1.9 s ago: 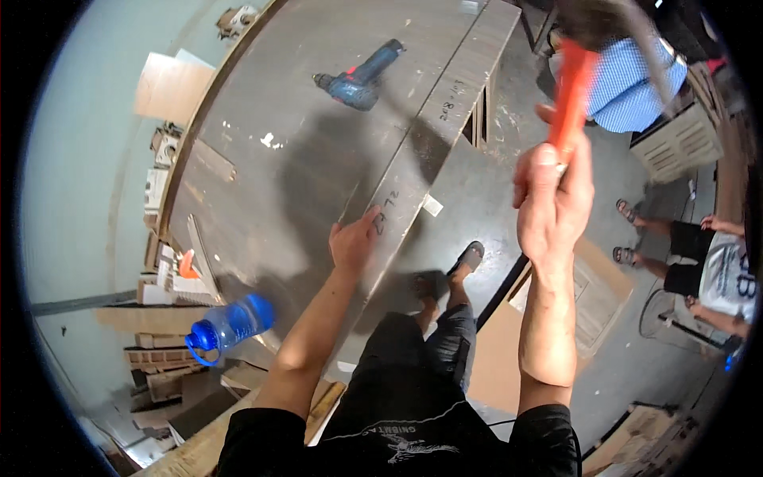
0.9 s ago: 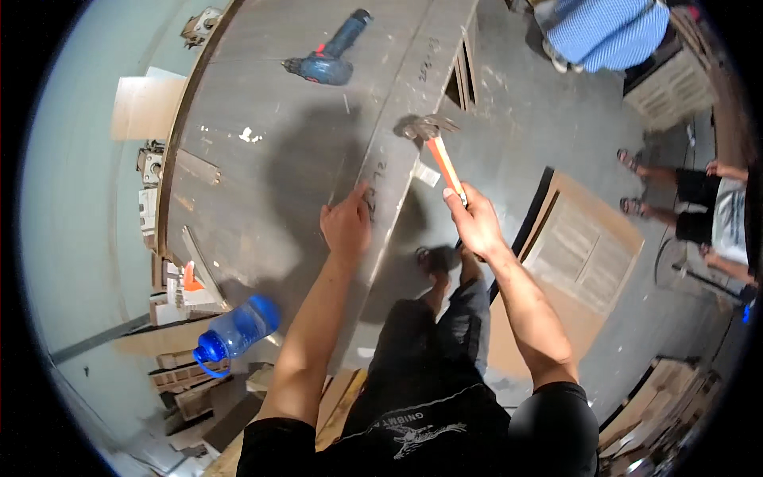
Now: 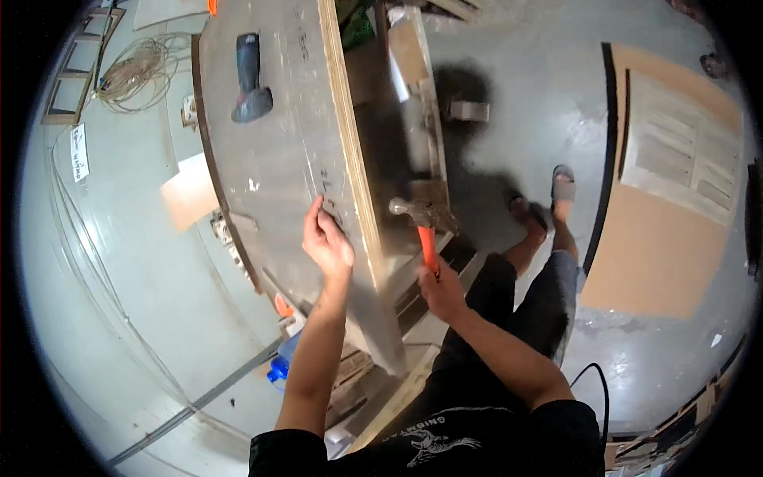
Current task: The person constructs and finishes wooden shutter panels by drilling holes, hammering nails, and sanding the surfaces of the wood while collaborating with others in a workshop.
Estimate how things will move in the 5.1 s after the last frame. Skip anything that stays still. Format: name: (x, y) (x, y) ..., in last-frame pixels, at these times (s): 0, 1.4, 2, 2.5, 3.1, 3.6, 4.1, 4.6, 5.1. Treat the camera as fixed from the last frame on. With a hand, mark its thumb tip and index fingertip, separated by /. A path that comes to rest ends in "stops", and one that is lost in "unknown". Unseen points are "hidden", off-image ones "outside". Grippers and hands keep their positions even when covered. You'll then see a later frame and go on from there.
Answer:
claw hammer with orange handle: (428, 247) (408, 297) (523, 225) (402, 202) (503, 129) (453, 93) (363, 68) (352, 143) outside
left hand: (320, 213)/(320, 198) (316, 205)/(313, 186) (319, 207)/(316, 188) (323, 210)/(322, 194) (321, 210)/(320, 194) (326, 208)/(326, 192) (335, 208)/(333, 192) (351, 204)/(347, 189) (356, 215)/(353, 200)
right hand: (419, 267)/(417, 269) (427, 304)/(418, 301) (454, 242)/(447, 238) (430, 211)/(423, 212) (456, 150)/(442, 167) (399, 134)/(408, 130) (359, 104)/(358, 90) (352, 177)/(340, 157) (317, 2)/outside

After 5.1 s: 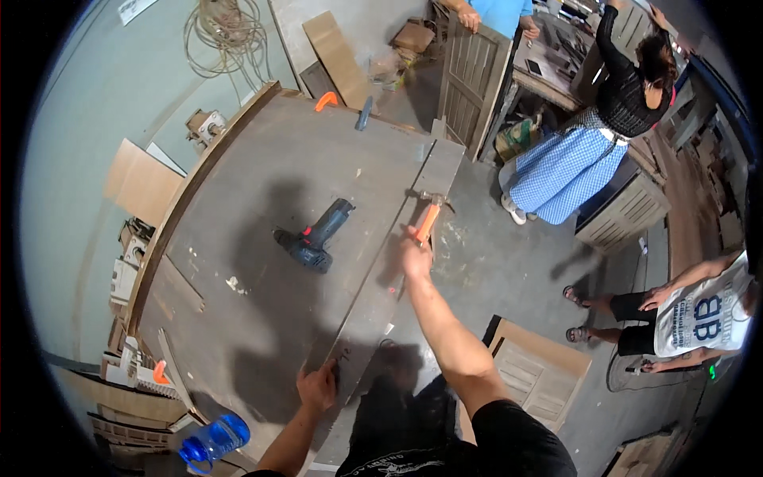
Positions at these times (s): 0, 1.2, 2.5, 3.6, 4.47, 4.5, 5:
claw hammer with orange handle: (424, 227) (410, 346) (414, 366) (468, 386) (422, 362) (423, 363) (460, 414)
left hand: (330, 372)/(333, 362) (384, 268)/(385, 261) (383, 262)/(381, 253) (380, 262)/(380, 253) (375, 260)/(377, 251) stops
right hand: (406, 242)/(408, 229) (412, 360)/(401, 362) (402, 370)/(393, 367) (444, 384)/(427, 379) (415, 377)/(407, 381) (418, 379)/(410, 381) (462, 434)/(466, 425)

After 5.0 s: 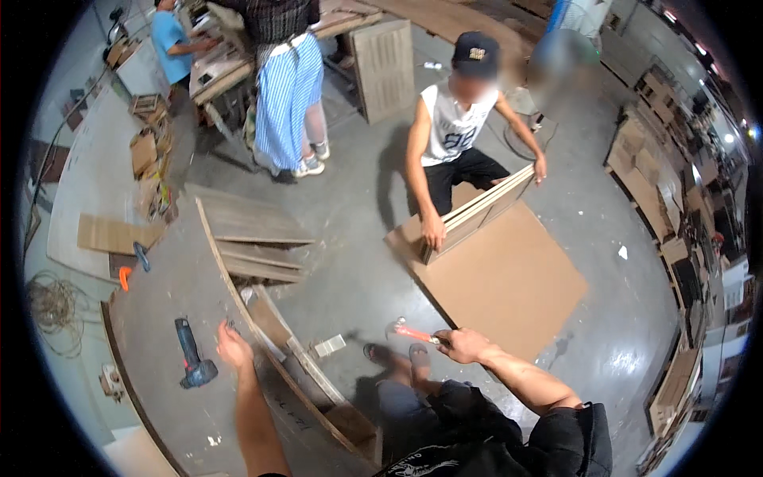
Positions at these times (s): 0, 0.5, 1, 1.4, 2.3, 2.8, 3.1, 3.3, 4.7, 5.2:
claw hammer with orange handle: (421, 335) (434, 338) (368, 322) (206, 298) (189, 283) (184, 290) stops
grey slotted wooden shutter panel: (250, 219) (250, 219) (250, 219) (250, 219) (230, 200) (241, 196) (273, 205) (283, 211) (242, 476) outside
left hand: (228, 328)/(223, 320) (231, 333)/(226, 325) (261, 353)/(261, 361) (249, 347)/(255, 350) (194, 268)/(188, 265) (210, 186)/(205, 190) (252, 179)/(248, 187) (248, 179)/(245, 185) outside outside
right hand: (439, 345)/(436, 335) (449, 351)/(448, 339) (394, 336)/(386, 320) (239, 303)/(228, 290) (222, 219)/(228, 219) (246, 200)/(249, 200) (305, 206)/(309, 218) (332, 226)/(340, 238) (232, 375)/(230, 379) (244, 378)/(238, 385)

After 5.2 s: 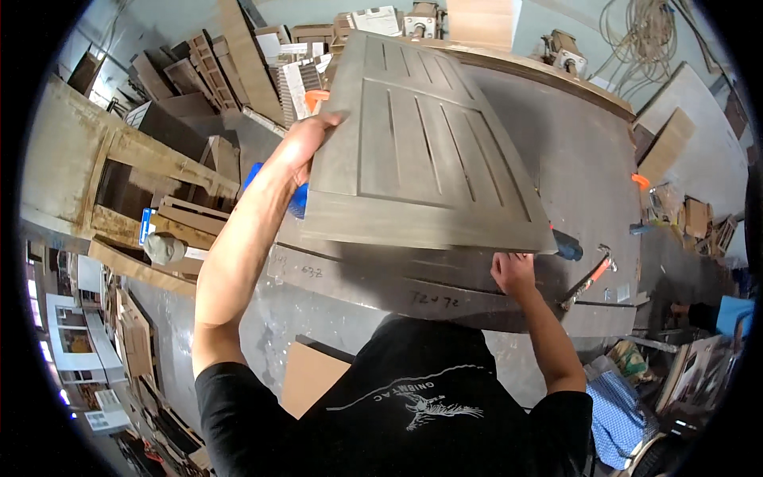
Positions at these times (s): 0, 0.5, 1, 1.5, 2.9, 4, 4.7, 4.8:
blue cordless drill: (565, 244) (565, 244) (565, 244) (554, 229) (590, 219) stops
grey slotted wooden shutter panel: (417, 137) (438, 139) (445, 151) (433, 145) (503, 155) (502, 153) (510, 140) (506, 143)
left hand: (343, 113)/(356, 122) (341, 122)/(354, 131) (336, 133)/(348, 140) (330, 159)/(339, 163) (443, 197)/(422, 193) (434, 230)/(424, 208) (459, 133)/(445, 115) (458, 129)/(445, 111)
right hand: (496, 262)/(496, 248) (390, 259)/(387, 236) (435, 266)/(431, 246) (556, 252)/(567, 229) (538, 251)/(554, 238) (533, 259)/(546, 246) (545, 158)/(556, 146) (541, 153)/(553, 142)

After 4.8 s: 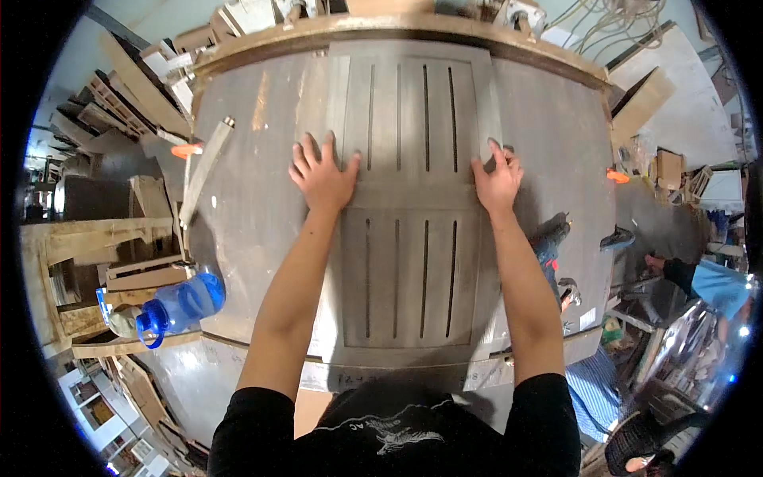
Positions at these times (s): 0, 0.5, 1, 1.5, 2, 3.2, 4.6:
grey slotted wooden shutter panel: (411, 194) (408, 197) (407, 196) (404, 196) (404, 195) (406, 199) (297, 258)
left hand: (350, 158)/(328, 137) (341, 164)/(317, 144) (340, 163)/(316, 143) (339, 161)/(316, 142) (338, 162)/(316, 142) (337, 173)/(315, 152) (180, 382)/(196, 323)
right hand: (476, 165)/(492, 146) (480, 162)/(488, 148) (478, 163)/(487, 145) (485, 161)/(489, 148) (480, 161)/(488, 148) (480, 175)/(495, 155) (360, 285)/(370, 272)

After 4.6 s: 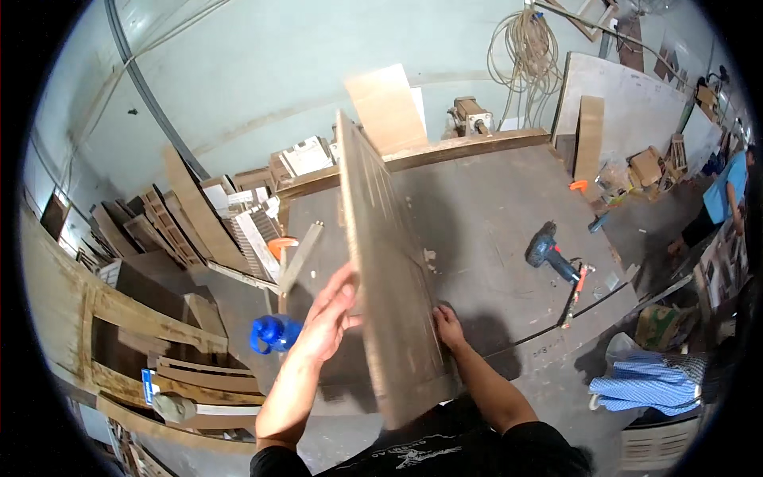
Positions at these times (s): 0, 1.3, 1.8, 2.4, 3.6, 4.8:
grey slotted wooden shutter panel: (391, 274) (639, 402) outside outside outside outside
left hand: (338, 285)/(348, 267) (496, 383)/(510, 385) outside outside outside (544, 362)/(554, 351)
right hand: (432, 309)/(436, 305) outside outside outside outside (583, 324)/(583, 322)

